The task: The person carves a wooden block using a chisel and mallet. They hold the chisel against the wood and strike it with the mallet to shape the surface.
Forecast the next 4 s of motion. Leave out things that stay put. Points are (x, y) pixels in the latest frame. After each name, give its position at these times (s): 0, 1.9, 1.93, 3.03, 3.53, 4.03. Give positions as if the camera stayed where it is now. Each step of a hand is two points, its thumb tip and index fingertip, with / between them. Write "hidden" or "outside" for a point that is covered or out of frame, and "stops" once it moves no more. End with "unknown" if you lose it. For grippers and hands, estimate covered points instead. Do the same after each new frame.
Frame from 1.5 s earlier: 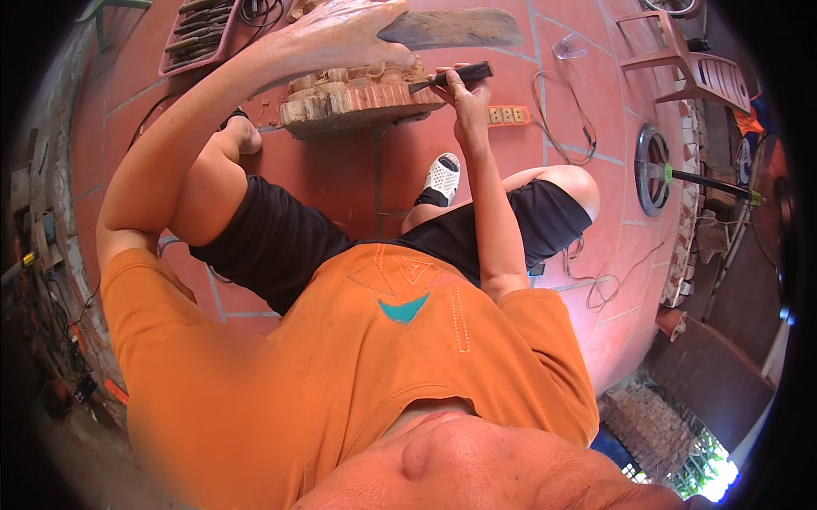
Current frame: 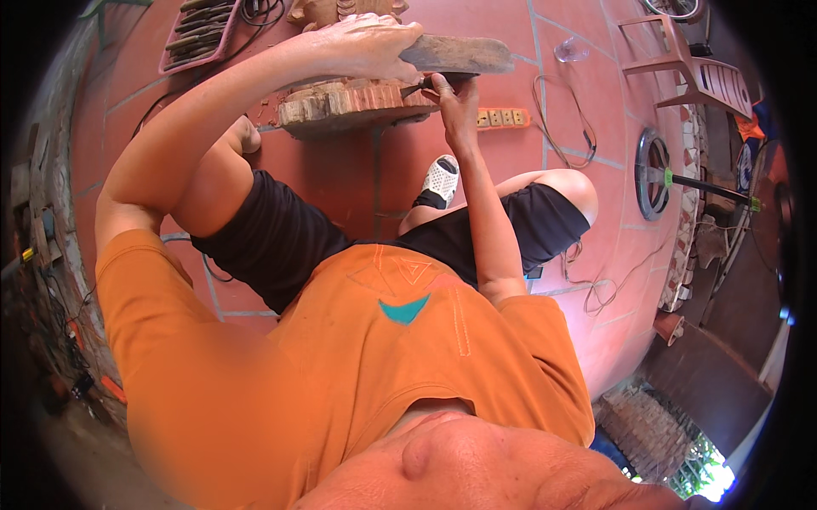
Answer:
left hand: (414, 75)/(402, 37) (400, 84)/(393, 42) (401, 83)/(391, 40) (407, 76)/(403, 32) (413, 79)/(410, 36) (428, 80)/(410, 40)

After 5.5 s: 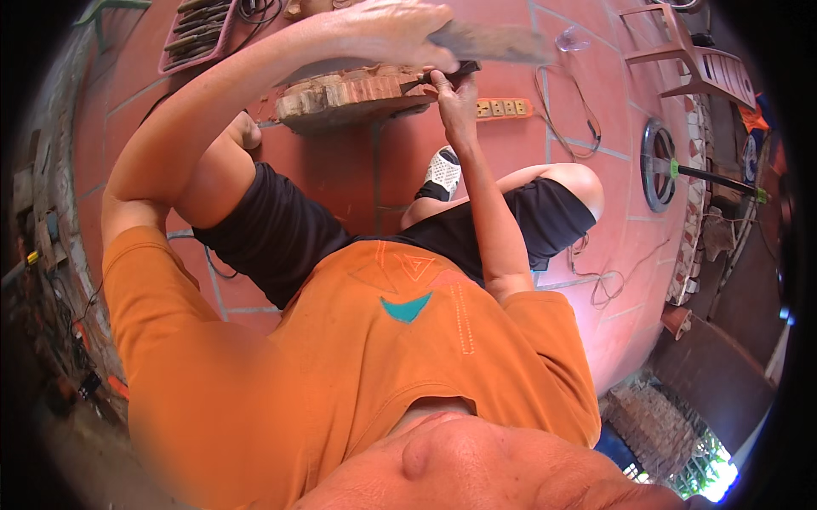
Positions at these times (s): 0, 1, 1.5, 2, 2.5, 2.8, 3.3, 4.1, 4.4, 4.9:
long wooden mallet: (424, 42) (381, 24) (358, 17) (343, 25) (390, 32) (411, 30) (414, 57) (386, 17) (307, 48) (306, 124)
dark-handled chisel: (440, 76) (445, 78) (446, 77) (446, 80) (447, 81) (446, 80) (439, 86) (446, 82) (440, 73) (412, 58)
left hand: (455, 64)/(425, 31) (407, 50)/(374, 21) (380, 42)/(355, 14) (373, 48)/(335, 20) (418, 55)/(390, 19) (441, 57)/(415, 14) (432, 82)/(416, 41) (424, 42)/(394, 6) (377, 8)/outside (334, 142)/(317, 133)
right hand: (435, 71)/(443, 61) (448, 67)/(444, 70) (444, 70)/(441, 69) (437, 75)/(443, 73) (437, 76)/(442, 75) (434, 75)/(440, 76) (428, 76)/(442, 72) (446, 73)/(445, 75) (422, 72)/(438, 66) (396, 60)/(410, 43)

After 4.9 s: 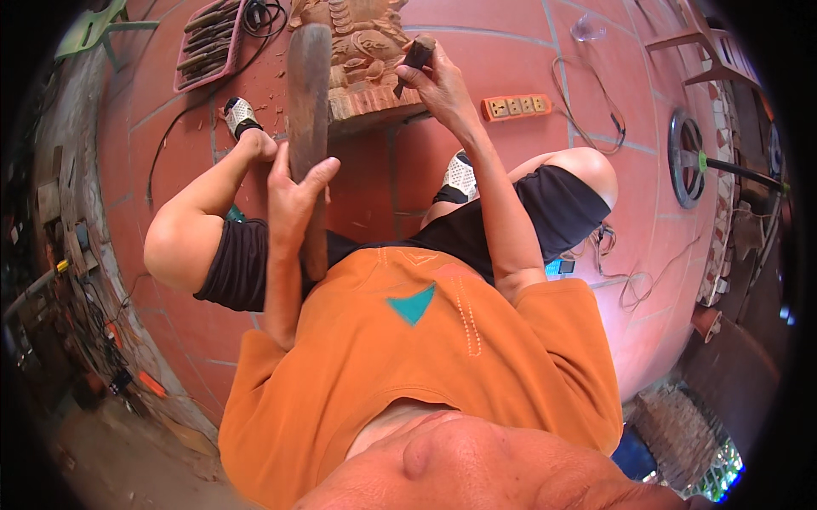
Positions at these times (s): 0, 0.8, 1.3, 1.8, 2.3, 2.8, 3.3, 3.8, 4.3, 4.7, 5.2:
long wooden mallet: (308, 143) (318, 156) (321, 154) (320, 155) (304, 145) (298, 137) (314, 143) (300, 145) (304, 147) stops
dark-handled chisel: (412, 64) (378, 54) (374, 62) (374, 63) (372, 70) (370, 75) (369, 76) (368, 59) (392, 46) (377, 67) (377, 70)
left hand: (335, 159)/(320, 150) (341, 167)/(330, 164) (343, 166)/(332, 164) (343, 166)/(332, 164) (328, 155)/(316, 148) (322, 152)/(308, 139) (338, 153)/(326, 145) (324, 154)/(312, 148) (328, 156)/(316, 147) (333, 158)/(321, 152) (333, 159)/(322, 153)
right hand: (396, 67)/(409, 48) (379, 74)/(371, 37) (376, 75)/(367, 44) (376, 79)/(368, 49) (375, 87)/(365, 57) (376, 91)/(365, 60) (374, 93)/(360, 65) (372, 80)/(361, 50) (389, 63)/(378, 23) (381, 80)/(366, 47) (381, 84)/(367, 55)

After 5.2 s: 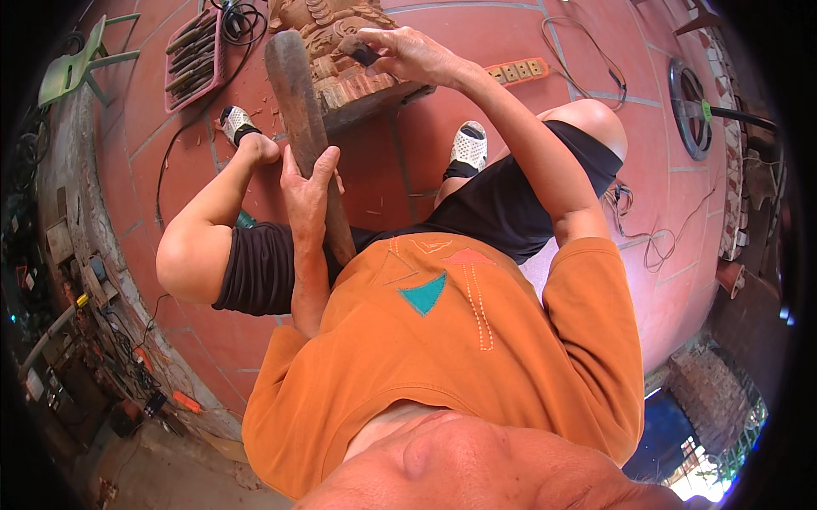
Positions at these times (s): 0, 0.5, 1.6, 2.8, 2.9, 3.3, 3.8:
long wooden mallet: (308, 140) (331, 137) (288, 142) (309, 141) stops
dark-handled chisel: (364, 54) (364, 62) (342, 91) (398, 64) (397, 65) (401, 79) (398, 92)
left hand: (333, 147)/(321, 144) (354, 144)/(338, 138) (312, 145)/(302, 142) (335, 149)/(324, 145) stops
right hand: (371, 67)/(352, 41) (370, 76)/(349, 46) (366, 94)/(349, 78) (405, 73)/(405, 64) (405, 74)/(404, 66) (408, 92)/(419, 85) (412, 103)/(393, 72)

